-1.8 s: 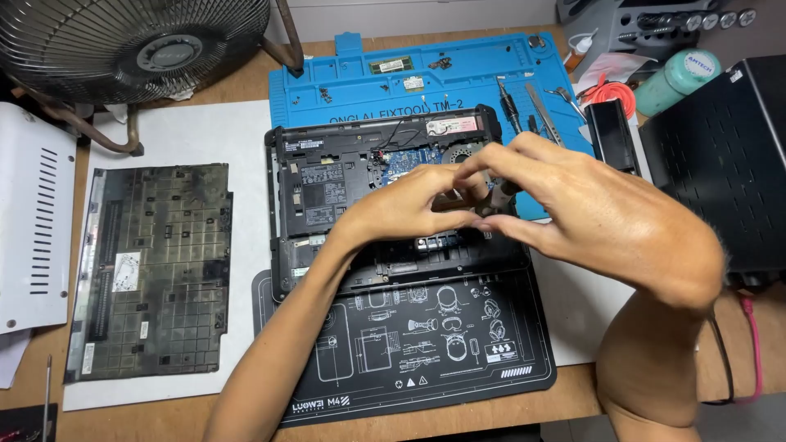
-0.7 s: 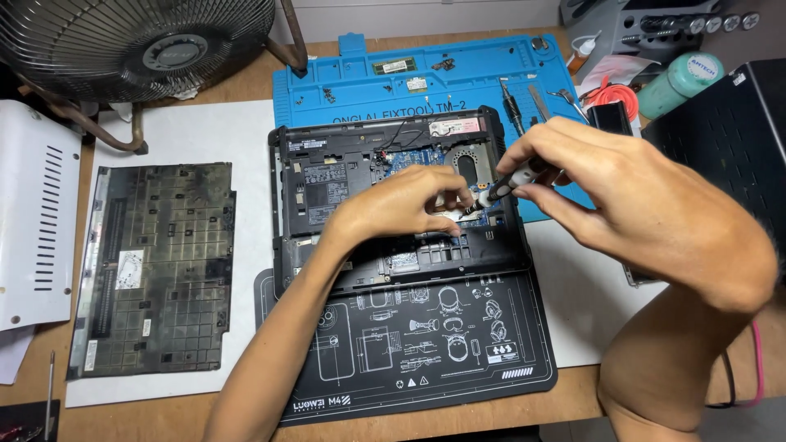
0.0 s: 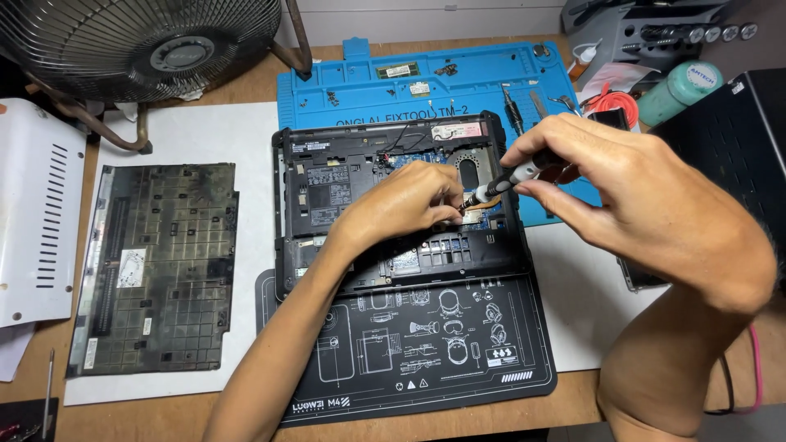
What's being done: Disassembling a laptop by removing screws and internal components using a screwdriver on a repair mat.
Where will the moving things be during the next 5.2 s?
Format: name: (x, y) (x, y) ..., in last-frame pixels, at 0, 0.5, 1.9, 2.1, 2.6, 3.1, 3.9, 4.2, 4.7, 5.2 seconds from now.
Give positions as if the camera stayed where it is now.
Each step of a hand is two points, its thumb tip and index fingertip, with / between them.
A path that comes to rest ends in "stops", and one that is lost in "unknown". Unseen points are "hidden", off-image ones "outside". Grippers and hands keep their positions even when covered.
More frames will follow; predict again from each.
black and white precision screwdriver: (510, 182) (479, 161) (238, 78) (242, 76) (235, 67) (230, 69) (234, 74) stops
left hand: (463, 224)/(450, 219) (460, 217)/(470, 181) (259, 100)/(264, 88) (267, 99)/(258, 81) (263, 95)/(198, 17) (256, 96)/(207, 24) (245, 93)/(207, 27) (262, 89)/(207, 32) (244, 91)/(209, 29) (258, 85)/(208, 28)
right hand: (528, 191)/(513, 165) (478, 176)/(477, 118) (486, 140)/(510, 54) (487, 138)/(513, 56) (513, 127)/(533, 35) (527, 125)/(547, 38) (527, 131)/(545, 47) (529, 131)/(544, 51) (530, 130)/(543, 65) (536, 133)/(546, 66)

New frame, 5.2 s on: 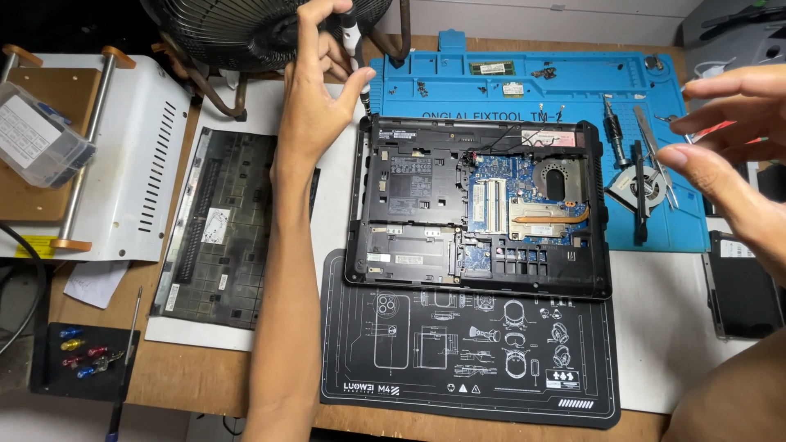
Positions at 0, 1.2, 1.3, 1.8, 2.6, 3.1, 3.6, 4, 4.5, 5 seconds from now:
left hand: (369, 68)/(342, 7) (366, 74)/(345, 11) (359, 70)/(347, 10) (368, 68)/(333, 11) (350, 68)/(326, 2) (362, 80)/(344, 40) (370, 77)/(364, 47) (379, 82)/(367, 61) (368, 72)/(373, 68) (369, 81)/(371, 67)
right hand: (663, 153)/(690, 82) (662, 162)/(677, 118) (661, 164)/(677, 113) (659, 160)/(674, 104) (399, 119)/(402, 81) (333, 43)/(355, 28) (362, 36)/(362, 21) (343, 45)/(370, 32) (359, 42)/(354, 23) (349, 44)/(359, 29)

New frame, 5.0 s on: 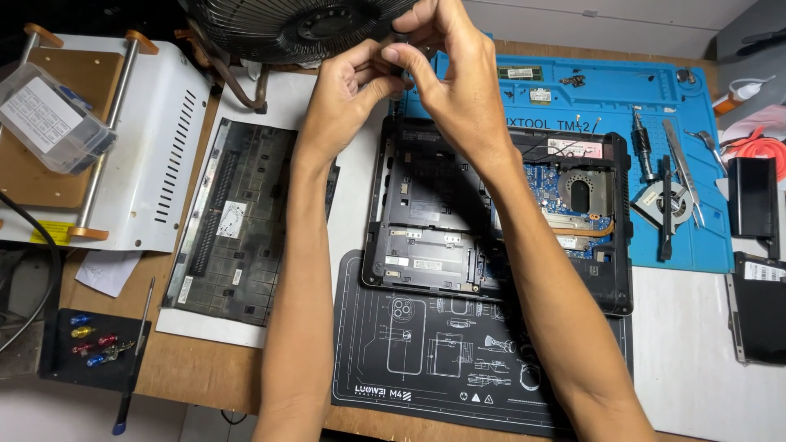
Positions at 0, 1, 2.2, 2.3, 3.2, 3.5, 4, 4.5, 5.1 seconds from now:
black and white precision screwdriver: (400, 61) (648, 210) (634, 284) (634, 284) (635, 289) (631, 293) (632, 295) (633, 291) (623, 269)
left hand: (402, 81)/(406, 67) (618, 247)/(624, 231) (605, 299)/(637, 291) (607, 301)/(645, 289) (603, 332)/(590, 281) (618, 308)/(635, 305) (620, 322)/(627, 299) (622, 335)/(610, 290) (612, 323)/(600, 277)
right hand: (390, 43)/(402, 29) (662, 227)/(661, 189) (644, 303)/(653, 283) (646, 305)/(659, 283) (647, 309)/(665, 287) (644, 319)/(660, 290) (644, 319)/(652, 289) (651, 312)/(661, 291) (674, 342)/(686, 241)

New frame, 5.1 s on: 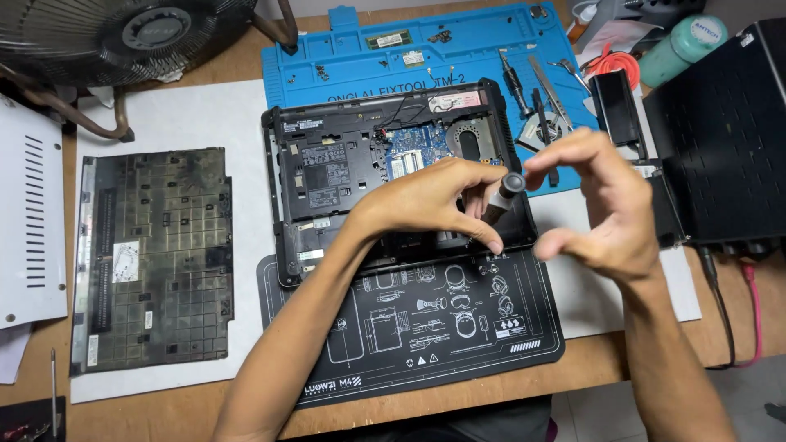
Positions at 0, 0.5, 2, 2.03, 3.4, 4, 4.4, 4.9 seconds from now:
black and white precision screwdriver: (500, 204) (508, 222) (546, 187) (544, 179) (534, 53) (531, 60) (492, 63) (476, 69)
left hand: (501, 256)/(484, 217) (498, 267)/(523, 231) (455, 204)/(457, 215) (456, 200)/(457, 209) (446, 124)/(444, 126) (451, 128)/(445, 132) (437, 115)/(440, 80) (434, 117)/(443, 90)
right hand: (542, 257)/(538, 163) (505, 237)/(510, 207) (527, 198)/(545, 171) (523, 191)/(541, 161) (518, 70)/(553, 17) (520, 77)/(541, 27) (490, 70)/(490, 44) (478, 73)/(477, 52)

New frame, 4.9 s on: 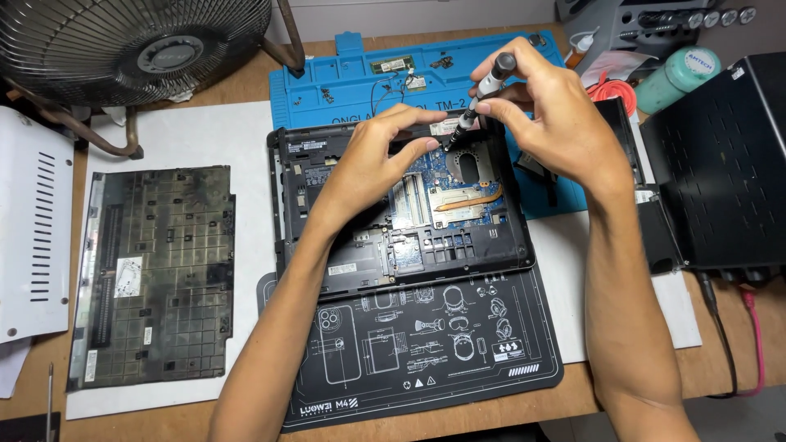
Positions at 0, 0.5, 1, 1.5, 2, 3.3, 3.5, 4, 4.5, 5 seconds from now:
black and white precision screwdriver: (479, 97) (477, 102) (485, 102) (485, 102) (486, 100) (482, 106) (482, 102) (480, 111) (481, 104) (530, 91)
right hand: (481, 101)/(479, 81) (463, 108)/(482, 80) (457, 108)/(480, 81) (463, 103)/(487, 83) (458, 110)/(488, 85) (487, 109)/(473, 78) (465, 104)/(481, 84) (478, 109)/(474, 86) (476, 110)/(487, 91) (511, 71)/(554, 85)

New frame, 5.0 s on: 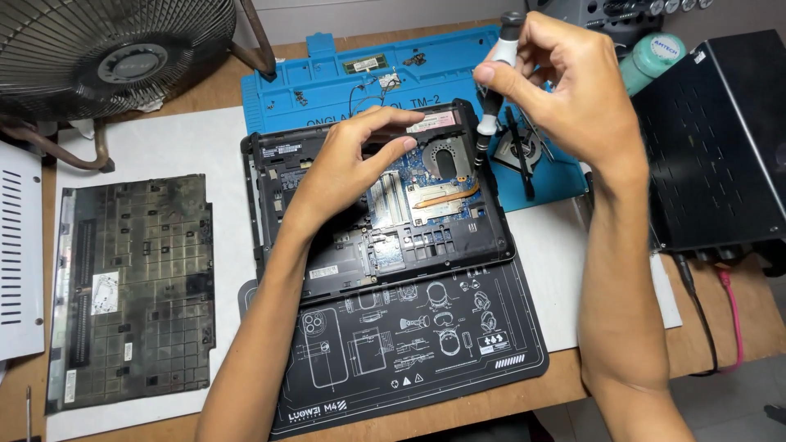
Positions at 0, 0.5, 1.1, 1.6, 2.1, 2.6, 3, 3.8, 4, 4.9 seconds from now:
black and white precision screwdriver: (496, 86) (584, 23) (567, 71) (554, 258) (501, 343) (499, 342) (500, 343) (538, 294) (517, 288) (504, 278)
left hand: (412, 141)/(424, 115) (412, 143)/(424, 120) (404, 139)/(416, 115) (466, 207)/(467, 173) (493, 300)/(481, 218) (497, 294)/(481, 222) (497, 292)/(482, 224) (473, 293)/(485, 225) (464, 279)/(485, 227) (478, 272)/(483, 230)
right hand: (476, 67)/(519, 79) (567, 28)/outside outside/(611, 34) (508, 261)/(525, 261) (475, 333)/(494, 342) (475, 329)/(494, 342) (476, 328)/(495, 341) (491, 297)/(520, 307) (480, 285)/(501, 289) (483, 280)/(488, 280)

